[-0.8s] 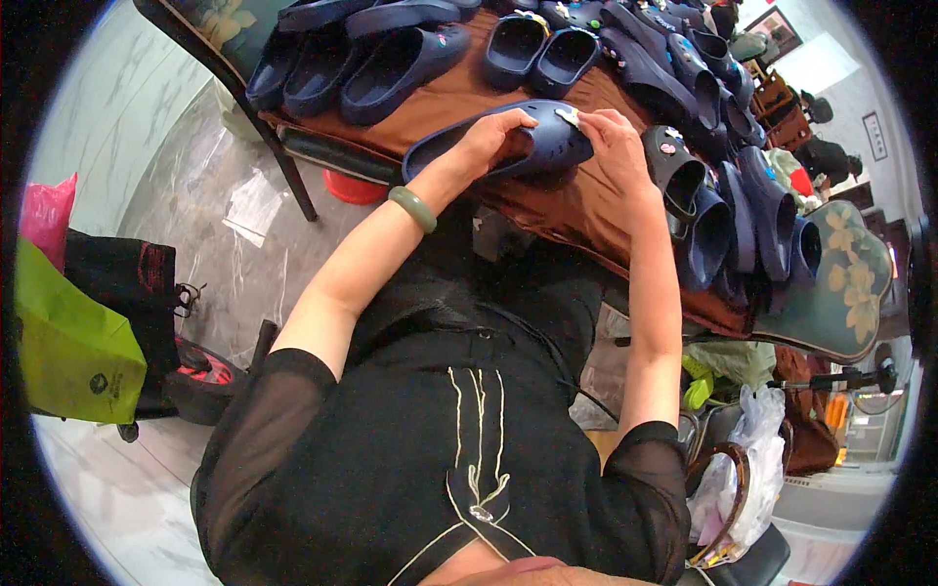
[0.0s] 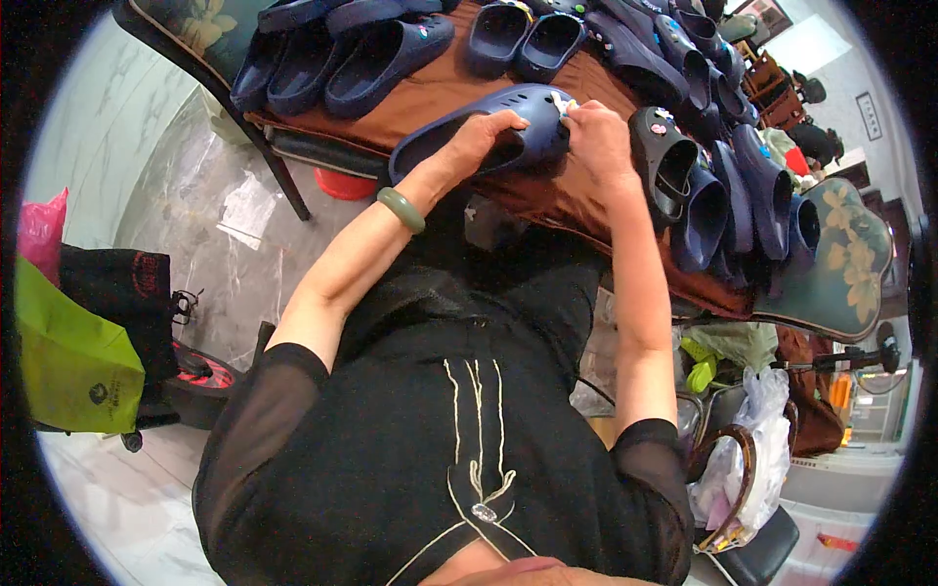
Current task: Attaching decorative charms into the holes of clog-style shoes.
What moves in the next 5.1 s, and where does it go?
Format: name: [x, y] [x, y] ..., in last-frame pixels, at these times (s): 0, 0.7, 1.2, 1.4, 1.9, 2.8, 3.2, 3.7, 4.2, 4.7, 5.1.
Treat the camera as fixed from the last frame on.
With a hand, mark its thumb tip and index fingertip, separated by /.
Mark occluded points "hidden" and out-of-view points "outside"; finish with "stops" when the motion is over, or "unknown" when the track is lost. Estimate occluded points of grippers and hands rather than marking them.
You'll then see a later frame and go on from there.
navy blue clog: [491, 129] [498, 132] [502, 131] [501, 133] [494, 135] [496, 127] [478, 118] [478, 120] [483, 125] [473, 126] [469, 128]
white shoe charm: [561, 105] [563, 106] [560, 108] [563, 109] [568, 112] [562, 106] [542, 95] [544, 95] [559, 113] [555, 111] hidden
small pale shoe charm: hidden hidden hidden hidden hidden hidden hidden [602, 137] [611, 134] [559, 115] [499, 98]
left hand: [520, 120]/[529, 127] [516, 107]/[528, 111] [517, 103]/[528, 112] [515, 104]/[528, 111] [524, 117]/[534, 122] [496, 98]/[504, 107] [481, 86]/[488, 95] [486, 85]/[495, 94] [509, 147]/[522, 108] [501, 149]/[523, 106] [503, 152]/[517, 119]
right hand: [568, 120]/[572, 117] [566, 108]/[569, 97] [567, 104]/[566, 99] [577, 116]/[568, 103] [585, 137]/[568, 119] [583, 102]/[579, 110] [599, 126]/[607, 119] [601, 137]/[604, 134] [615, 137]/[614, 133] [574, 109]/[574, 98] [523, 105]/[503, 94]

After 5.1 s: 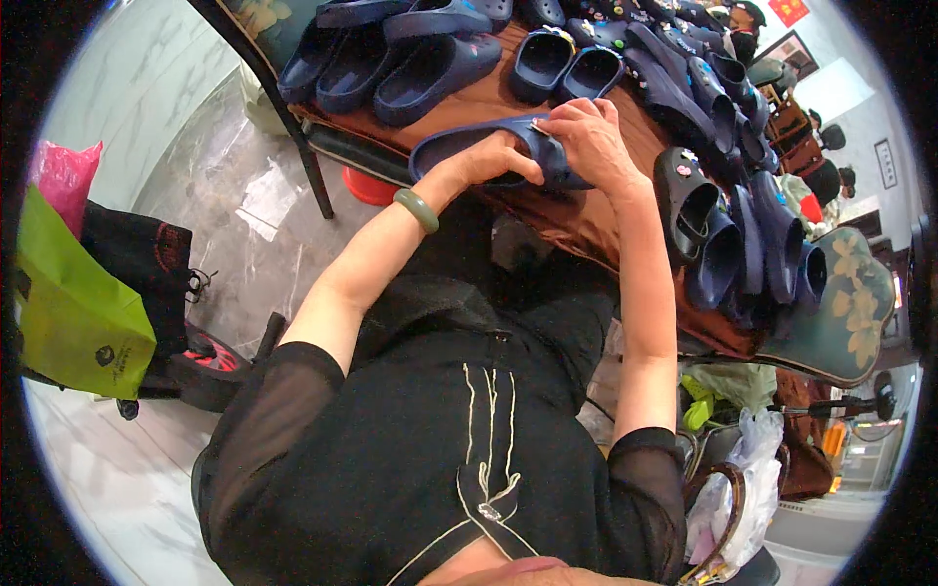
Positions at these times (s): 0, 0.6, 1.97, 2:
small blue shoe charm: [615, 164] [615, 164] [567, 148] [558, 146]
left hand: [537, 179]/[552, 148] [534, 168]/[548, 148] [530, 114]/[544, 120] [527, 112]/[540, 117]
right hand: [559, 135]/[542, 123] [555, 145]/[537, 127] [569, 155]/[578, 148] [564, 155]/[573, 147]

